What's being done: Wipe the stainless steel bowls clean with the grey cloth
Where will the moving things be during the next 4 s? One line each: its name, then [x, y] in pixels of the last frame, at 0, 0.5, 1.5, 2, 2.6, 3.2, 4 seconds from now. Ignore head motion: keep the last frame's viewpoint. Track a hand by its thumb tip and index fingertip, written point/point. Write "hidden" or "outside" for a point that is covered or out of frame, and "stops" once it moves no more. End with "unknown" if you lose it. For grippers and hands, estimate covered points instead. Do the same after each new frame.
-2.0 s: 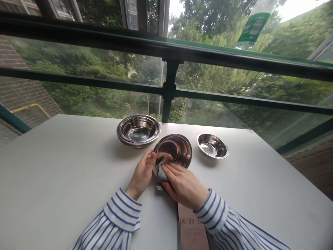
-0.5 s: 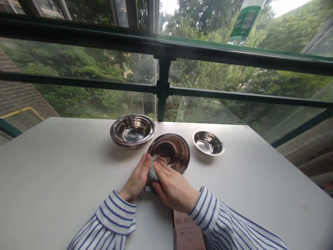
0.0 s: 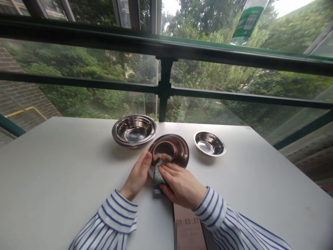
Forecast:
grey cloth: [158, 178] [154, 172] [158, 176] [165, 160] [167, 158] [166, 172] [158, 173]
right hand: [162, 185]/[158, 171] [158, 182]/[154, 165] [160, 186]/[157, 167] [167, 164]/[166, 150] [169, 161]/[168, 148] [167, 180]/[168, 178] [160, 186]/[156, 168]

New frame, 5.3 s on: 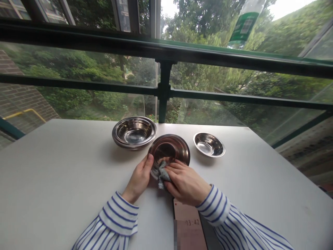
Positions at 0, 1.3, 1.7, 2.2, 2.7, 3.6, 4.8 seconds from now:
grey cloth: [164, 174] [160, 175] [168, 162] [166, 161] [162, 173] [155, 172] [157, 175]
left hand: [153, 155]/[158, 149] [152, 155]/[158, 151] [156, 157]/[158, 151] [157, 158]/[161, 154] [155, 159]/[162, 156] [152, 157]/[158, 151] [152, 156]/[159, 151]
right hand: [166, 184]/[162, 175] [164, 186]/[158, 171] [169, 166]/[169, 153] [169, 167]/[167, 155] [168, 183]/[163, 177] [158, 185]/[152, 166] [164, 188]/[155, 173]

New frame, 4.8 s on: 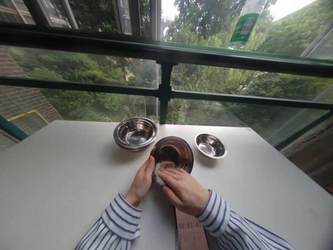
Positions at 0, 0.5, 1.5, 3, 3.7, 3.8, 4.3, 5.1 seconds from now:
grey cloth: [158, 176] [161, 179] [165, 173] [167, 161] [174, 166] [170, 171] [173, 164] [162, 174]
left hand: [154, 157]/[160, 152] [152, 157]/[159, 152] [156, 158]/[163, 149] [160, 160]/[164, 153] [158, 159]/[163, 151] stops
right hand: [165, 190]/[156, 174] [165, 194]/[157, 178] [169, 182]/[163, 175] [170, 164]/[165, 152] [178, 171]/[176, 169] [172, 178]/[173, 180] [175, 167]/[170, 157] [169, 182]/[165, 180]

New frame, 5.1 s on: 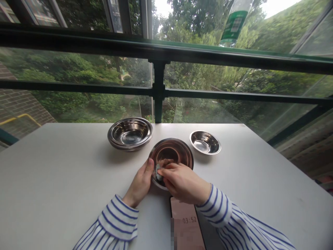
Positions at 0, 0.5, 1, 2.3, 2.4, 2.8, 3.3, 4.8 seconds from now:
stainless steel bowl: [171, 163] [168, 157] [165, 155] [166, 153] [166, 154] [168, 155] [168, 156] [165, 154]
grey cloth: [159, 173] [153, 171] [152, 173] [157, 175] [154, 175] [157, 177] [154, 176] [160, 175]
left hand: [153, 159]/[160, 153] [150, 158]/[156, 152] [146, 157]/[152, 150] [151, 157]/[153, 147] unknown
right hand: [165, 180]/[162, 179] [157, 182]/[148, 172] [157, 184]/[151, 166] [163, 183]/[154, 167] [161, 182]/[152, 164] [162, 183]/[154, 165] [160, 184]/[153, 165] [162, 183]/[155, 167]

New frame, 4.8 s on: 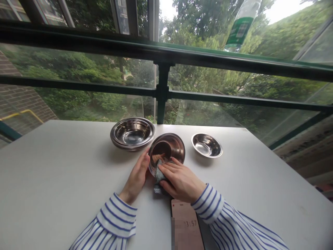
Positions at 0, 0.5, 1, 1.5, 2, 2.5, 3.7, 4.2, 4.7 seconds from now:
stainless steel bowl: [166, 155] [164, 158] [164, 161] [164, 162] [164, 164] [165, 162] [164, 163] [163, 162] [162, 161]
grey cloth: [160, 176] [167, 174] [168, 176] [165, 175] [173, 149] [162, 182] [154, 173] [154, 181] [156, 184]
left hand: [150, 155]/[153, 146] [152, 156]/[157, 149] [148, 155]/[156, 154] [148, 156]/[156, 155] [149, 155]/[156, 154] [147, 155]/[155, 154] [145, 154]/[153, 156] [142, 154]/[150, 153] [141, 154]/[149, 154]
right hand: [162, 184]/[156, 168] [169, 180]/[162, 168] [170, 178]/[164, 171] [169, 182]/[163, 175] [172, 161]/[167, 158] [166, 184]/[165, 182] [158, 177]/[152, 178] [156, 183]/[154, 185] [158, 188]/[151, 178]

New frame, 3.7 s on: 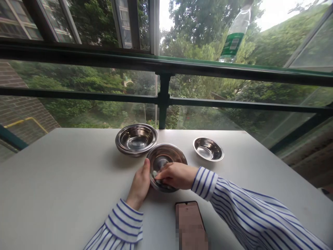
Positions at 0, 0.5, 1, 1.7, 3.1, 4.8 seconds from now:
grey cloth: [157, 178] [158, 186] [160, 189] [168, 188] [166, 181] [154, 170]
right hand: [162, 182]/[156, 183] [160, 188]/[158, 190] [162, 193]/[155, 183] [170, 196]/[161, 184] [170, 190]/[163, 179] [157, 173]/[153, 174]

